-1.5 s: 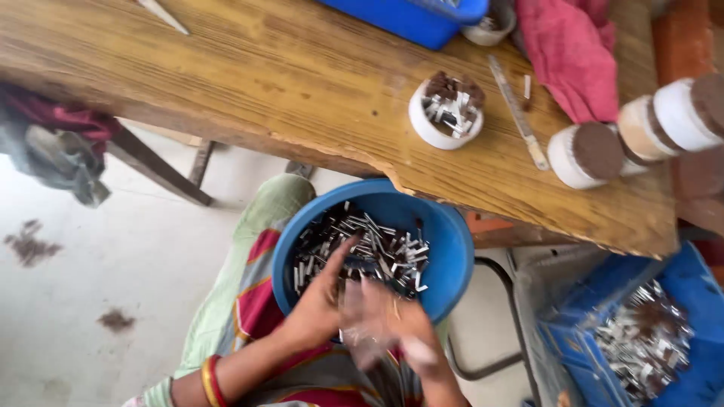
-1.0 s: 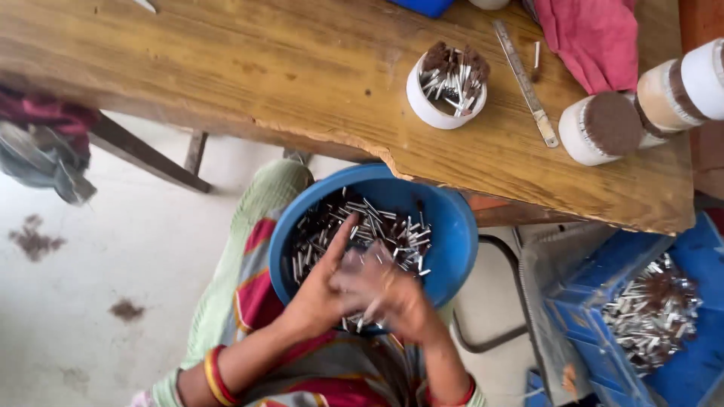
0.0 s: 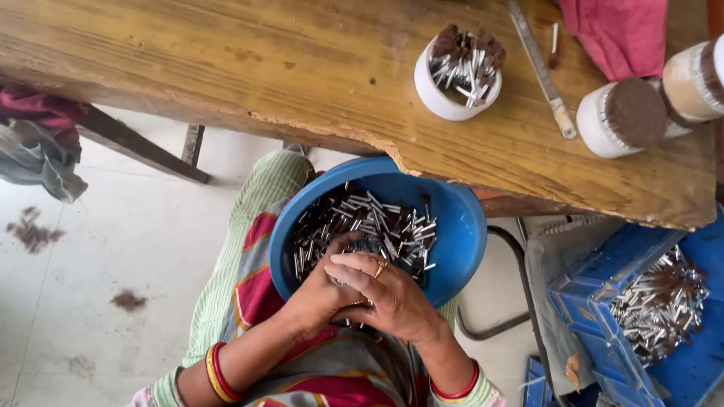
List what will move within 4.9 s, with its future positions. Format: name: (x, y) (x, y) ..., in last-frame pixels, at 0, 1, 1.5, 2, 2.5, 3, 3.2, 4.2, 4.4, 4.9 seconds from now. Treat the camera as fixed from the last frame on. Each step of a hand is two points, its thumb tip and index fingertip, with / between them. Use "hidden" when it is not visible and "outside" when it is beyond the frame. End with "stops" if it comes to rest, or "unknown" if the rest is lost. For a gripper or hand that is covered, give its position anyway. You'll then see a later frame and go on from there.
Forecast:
bundle of brown-bristled brush tips with metal ferrules: (353, 277) (346, 270) (345, 268) (343, 270) (348, 267) (347, 273) (347, 272) (341, 263) (339, 263) (357, 277)
left hand: (368, 289)/(365, 238) (367, 286)/(369, 241) (364, 283)/(366, 245) (364, 283)/(367, 243) (362, 279)/(365, 231) (369, 274)/(363, 256) (367, 272)/(361, 254) (361, 274)/(356, 244) (361, 274)/(355, 245) (369, 278)/(373, 250)
right hand: (342, 319)/(336, 263) (384, 269)/(383, 269) (394, 262)/(391, 267) (385, 258)/(382, 255) (388, 255)/(379, 253) (390, 261)/(400, 215) (381, 262)/(401, 217) (369, 267)/(367, 262) (389, 269)/(381, 250) (409, 245)/(387, 227)

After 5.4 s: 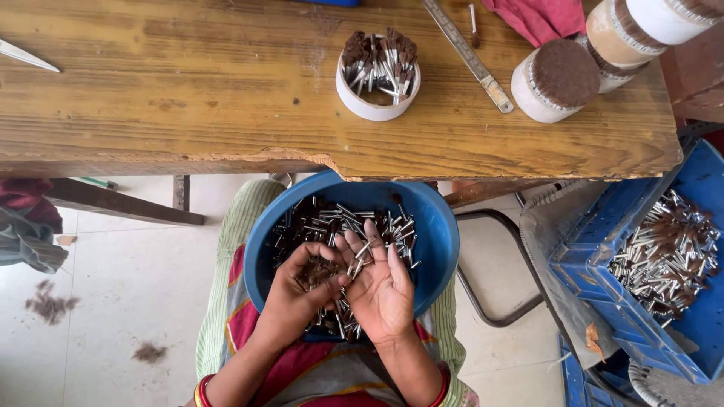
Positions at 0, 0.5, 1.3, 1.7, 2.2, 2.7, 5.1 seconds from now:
bundle of brown-bristled brush tips with metal ferrules: (318, 271) (316, 272) (318, 274) (234, 242) (278, 258) (314, 270) hidden
left hand: (344, 279)/(334, 258) (340, 276)/(330, 261) (341, 280)/(327, 266) (255, 205)/(240, 207) (346, 284)/(357, 254) (340, 273)/(328, 250) unknown
right hand: (395, 245)/(367, 223) (391, 248)/(368, 227) (370, 265)/(341, 249) (386, 254)/(360, 228) (393, 250)/(366, 217) (359, 256)/(353, 256) unknown

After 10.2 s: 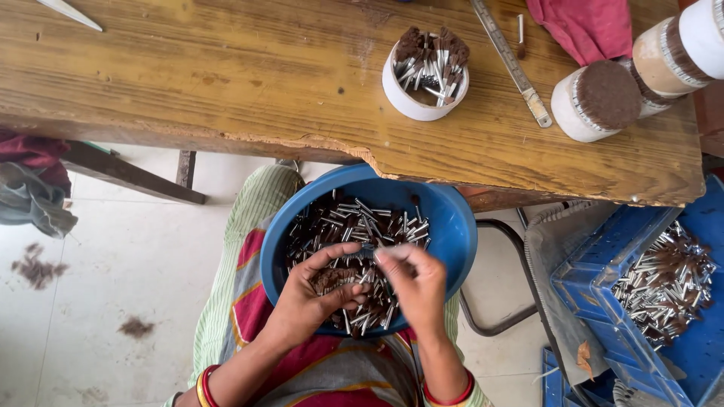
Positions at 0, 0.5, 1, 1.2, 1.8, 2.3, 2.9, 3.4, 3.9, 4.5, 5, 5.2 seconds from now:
small scissors with dark green handles: (387, 254) (387, 254) (387, 254) (387, 254) (387, 254) (387, 254) (387, 254) (387, 254) (391, 274) (388, 297) (382, 294) (382, 294)
left hand: (356, 289)/(357, 247) (357, 288)/(361, 247) (355, 282)/(357, 243) (355, 282)/(357, 244) (350, 272)/(353, 238) (352, 285)/(347, 226) (364, 289)/(360, 228) (355, 281)/(363, 241) (353, 279)/(366, 256) (349, 301)/(364, 241) (358, 291)/(363, 234) (361, 292)/(367, 236)
right hand: (379, 256)/(377, 254) (370, 267)/(369, 267) (392, 270)/(377, 254) (382, 273)/(366, 249) (362, 198)/(352, 194) (394, 259)/(374, 251) (370, 269)/(367, 268) (421, 254)/(425, 281) (394, 289)/(404, 268) (417, 331)/(400, 290) (389, 288)/(382, 264) (424, 255)/(416, 272)

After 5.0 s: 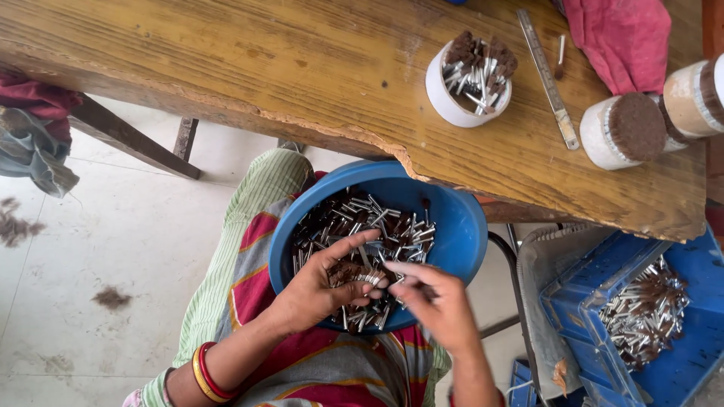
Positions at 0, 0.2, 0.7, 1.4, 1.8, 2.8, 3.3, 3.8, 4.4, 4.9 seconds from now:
bundle of brown-bristled brush tips with metal ferrules: (353, 276) (355, 276) (356, 277) (349, 270) (351, 274) (341, 277) (336, 276) (341, 281) (347, 272) (346, 270)
small scissors with dark green handles: (393, 294) (393, 294) (393, 294) hidden hidden (377, 299) (406, 301) (401, 299) hidden hidden
left hand: (367, 291)/(376, 234) (370, 292)/(380, 236) (373, 292)/(381, 237) (372, 283)/(377, 241) (370, 289)/(376, 238) (358, 275)/(371, 255) (356, 291)/(374, 244) (362, 302)/(383, 246) (364, 287)/(372, 229) (367, 286)/(375, 228)
right hand: (395, 290)/(390, 266) (436, 261)/(427, 277) (404, 261)/(392, 262) (399, 263)/(381, 268) (381, 268)/(376, 266) (377, 309)/(384, 282) (427, 338)/(416, 291) (421, 328)/(407, 291) (377, 268)/(373, 268) (378, 261)/(375, 263)

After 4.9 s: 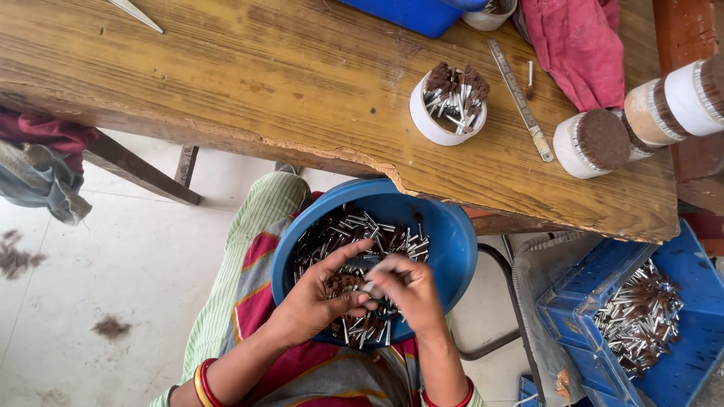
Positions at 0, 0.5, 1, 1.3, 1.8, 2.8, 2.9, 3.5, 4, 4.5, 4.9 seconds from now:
bundle of brown-bristled brush tips with metal ferrules: (344, 284) (337, 282) (325, 283) (324, 292) (334, 291) (352, 289) (351, 289) (347, 293) (345, 296) (339, 284) (346, 289)
left hand: (364, 298)/(370, 243) (354, 288)/(356, 240) (345, 286)/(346, 237) (336, 268)/(352, 255) (329, 269)/(344, 257) (369, 303)/(371, 245) (369, 304)/(374, 251) (366, 307)/(371, 248) (369, 312)/(377, 254) (352, 285)/(356, 266) (363, 298)/(365, 251)
right hand: (374, 274)/(372, 277) (382, 253)/(378, 252) (392, 239)/(384, 257) (368, 182)/(359, 182) (285, 328)/(258, 292) (382, 286)/(376, 287) (413, 264)/(404, 271) (377, 285)/(367, 282) (363, 292)/(358, 294) (403, 256)/(393, 271) (381, 278)/(376, 279)

